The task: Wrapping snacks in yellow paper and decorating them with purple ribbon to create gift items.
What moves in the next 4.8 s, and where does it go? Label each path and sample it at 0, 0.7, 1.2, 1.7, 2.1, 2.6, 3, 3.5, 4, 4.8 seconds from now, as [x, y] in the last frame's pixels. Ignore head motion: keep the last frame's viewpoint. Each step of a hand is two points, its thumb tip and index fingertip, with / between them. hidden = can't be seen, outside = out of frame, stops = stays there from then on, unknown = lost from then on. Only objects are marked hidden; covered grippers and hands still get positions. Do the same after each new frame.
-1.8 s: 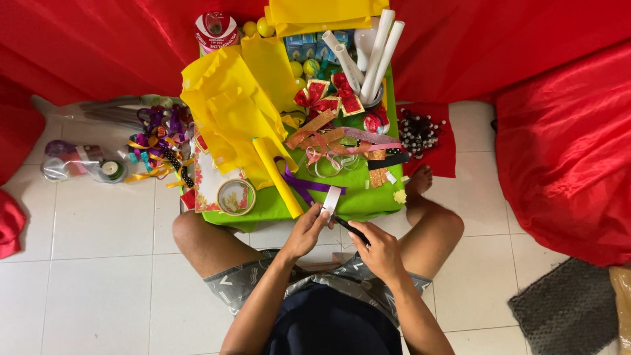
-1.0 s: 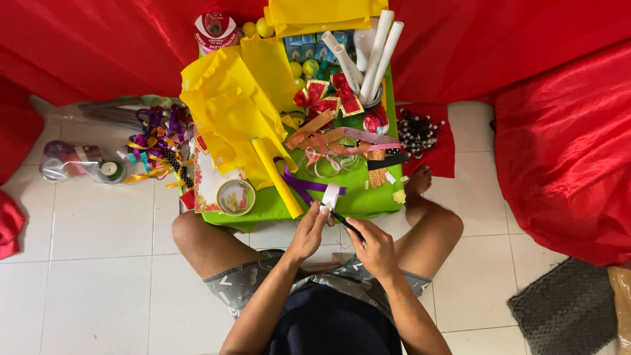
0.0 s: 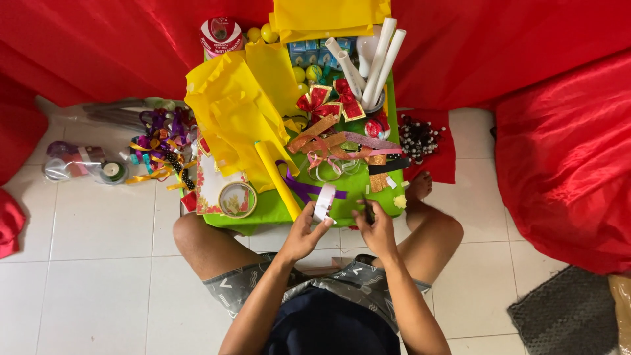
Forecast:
black scissors with yellow handle end: [368, 210] [381, 184] [382, 179] [351, 212] [351, 210] [359, 212] [391, 207] [398, 209] [398, 209] [393, 210]
white double-sided tape roll: [324, 202] [361, 197] stops
small piece of white tape: hidden [305, 205] [298, 208] [304, 217] [316, 222] [329, 225] [359, 211] [367, 212] [366, 213] [362, 217]
left hand: [332, 220]/[331, 211] [306, 207]/[303, 203] [300, 209]/[293, 207] [308, 218]/[300, 217] [319, 222]/[312, 220] [331, 228]/[324, 221] [326, 199]/[331, 195] [321, 188]/[323, 192] [313, 193]/[317, 189] [309, 196]/[292, 174]
right hand: [353, 213]/[356, 203] [373, 192]/[380, 195] [375, 184]/[381, 185] [328, 226]/[333, 223] [326, 223]/[335, 225] [334, 223]/[345, 225] [365, 214]/[376, 216] [372, 214]/[382, 216] [372, 216]/[381, 217] [368, 219]/[378, 220]

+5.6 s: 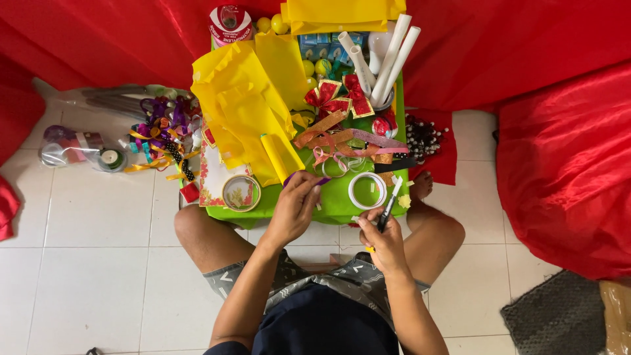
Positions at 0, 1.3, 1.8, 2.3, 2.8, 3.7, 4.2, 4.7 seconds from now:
black scissors with yellow handle end: [387, 209] [372, 264] [356, 276] [355, 275] [353, 272] [389, 204] [386, 200] [386, 192]
purple ribbon: [308, 181] [332, 221] [328, 225] [328, 225] [328, 223] [308, 196] stops
small piece of white tape: [355, 219] [343, 220] [339, 223] [337, 223] [341, 222] [343, 200] hidden hidden
left hand: [317, 188]/[327, 181] [327, 214]/[332, 218] [330, 217]/[335, 221] [327, 217]/[332, 220] [331, 220]/[334, 220] [338, 204]/[338, 202] stops
right hand: [360, 220]/[370, 219] [358, 224]/[363, 235] [354, 230]/[359, 247] [355, 238]/[359, 246] [357, 236]/[358, 243] [359, 209]/[365, 202] [342, 204]/[361, 197] [344, 198]/[363, 193]

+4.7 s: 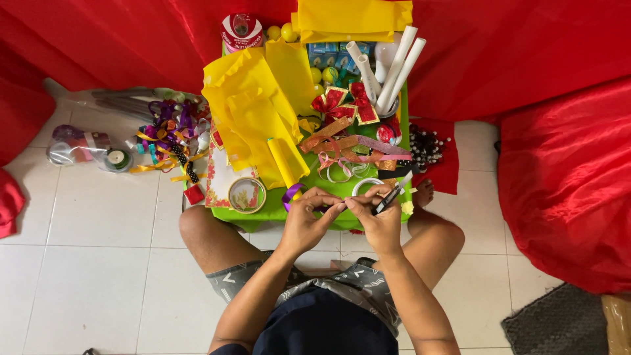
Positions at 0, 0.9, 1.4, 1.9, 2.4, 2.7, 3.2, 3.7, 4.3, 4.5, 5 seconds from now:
black scissors with yellow handle end: [390, 197] [372, 192] [368, 186] [377, 187] stops
small piece of white tape: hidden [333, 206] [306, 181] [329, 194] [336, 194] [334, 194] [331, 197] stops
left hand: [342, 207]/[343, 204] [329, 212]/[326, 212] [301, 188]/[306, 185] [323, 202]/[325, 196] [329, 207]/[331, 204] [329, 206]/[329, 202] [329, 211]/[329, 205] stops
right hand: [348, 202]/[367, 198] [347, 199]/[354, 194] [374, 197]/[375, 188] [330, 207]/[336, 187] [333, 198]/[344, 198] [332, 206]/[332, 201] stops

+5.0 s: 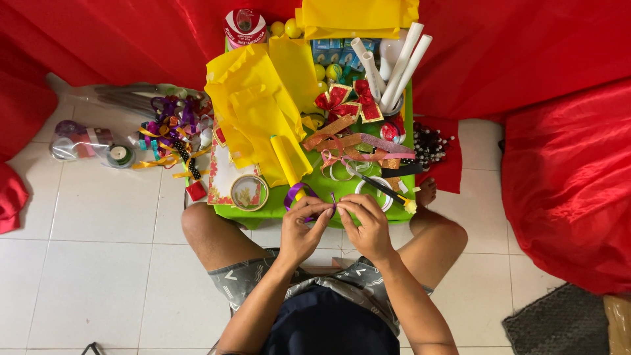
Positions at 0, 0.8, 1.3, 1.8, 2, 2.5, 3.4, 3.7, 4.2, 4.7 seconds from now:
purple ribbon: [311, 199] [318, 210] [311, 199] [312, 200] [312, 201] [312, 201] [322, 208] [315, 201] stops
right hand: [340, 206]/[336, 204] [342, 207]/[336, 206] [347, 214]/[336, 208] [341, 213]/[350, 200] [339, 213]/[351, 201] [341, 212]/[353, 204] [345, 212]/[348, 213] [340, 216]/[339, 212] stops

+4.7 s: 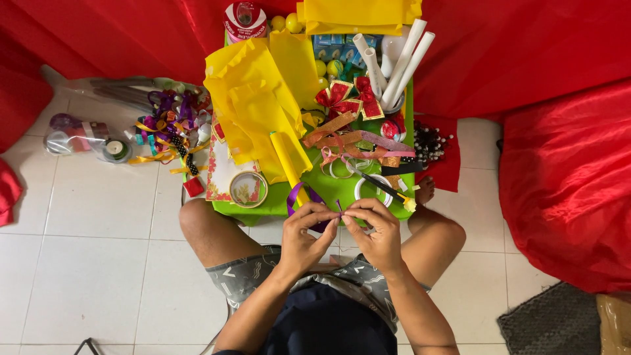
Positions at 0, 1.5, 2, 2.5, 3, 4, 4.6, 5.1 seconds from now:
small piece of white tape: [339, 206] [338, 209] [337, 209] [337, 208] [338, 209] [338, 208] [338, 209] [357, 210]
right hand: [343, 215]/[341, 212] [346, 215]/[343, 216] [346, 214]/[342, 216] [344, 215]/[342, 215] [343, 216]/[343, 215] [343, 216]/[342, 213] [344, 217]/[342, 217] [366, 208]/[364, 208]

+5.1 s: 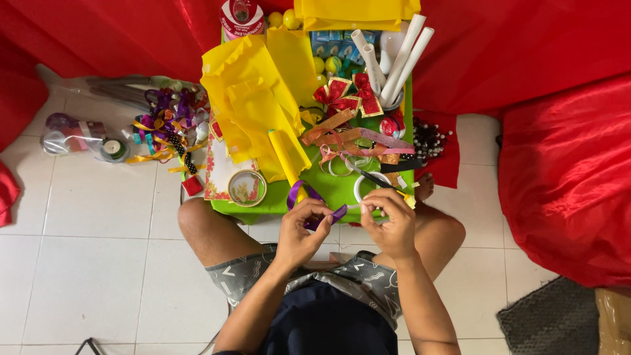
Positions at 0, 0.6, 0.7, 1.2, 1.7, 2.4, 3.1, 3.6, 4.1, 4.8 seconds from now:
purple ribbon: [315, 204] [314, 197] [314, 197] [313, 197] [312, 199] [388, 204] [385, 204] [370, 212] [354, 221] [351, 217]
snack stick wrapped in yellow paper: [288, 170] [288, 170] [288, 170] [288, 170] [288, 170] [288, 170] [290, 173] [301, 218] [316, 225] [313, 224]
small piece of white tape: [355, 207] [417, 184] [413, 186] hidden hidden hidden hidden hidden hidden hidden
left hand: [331, 218]/[333, 216] [316, 213]/[319, 209] [315, 211]/[317, 207] [324, 209]/[327, 205] [334, 213]/[335, 205] [283, 206]/[283, 195] [292, 166]/[270, 146] [309, 214]/[306, 178] [327, 223]/[322, 186] [324, 220]/[309, 198]
right hand: [364, 205]/[362, 205] [421, 189]/[421, 186] [418, 188]/[414, 185] [353, 215]/[349, 206] [336, 215]/[336, 212] [428, 184]/[427, 184] [410, 186]/[413, 184] [391, 186]/[394, 185] [373, 199]/[380, 190] [353, 203]/[363, 197]

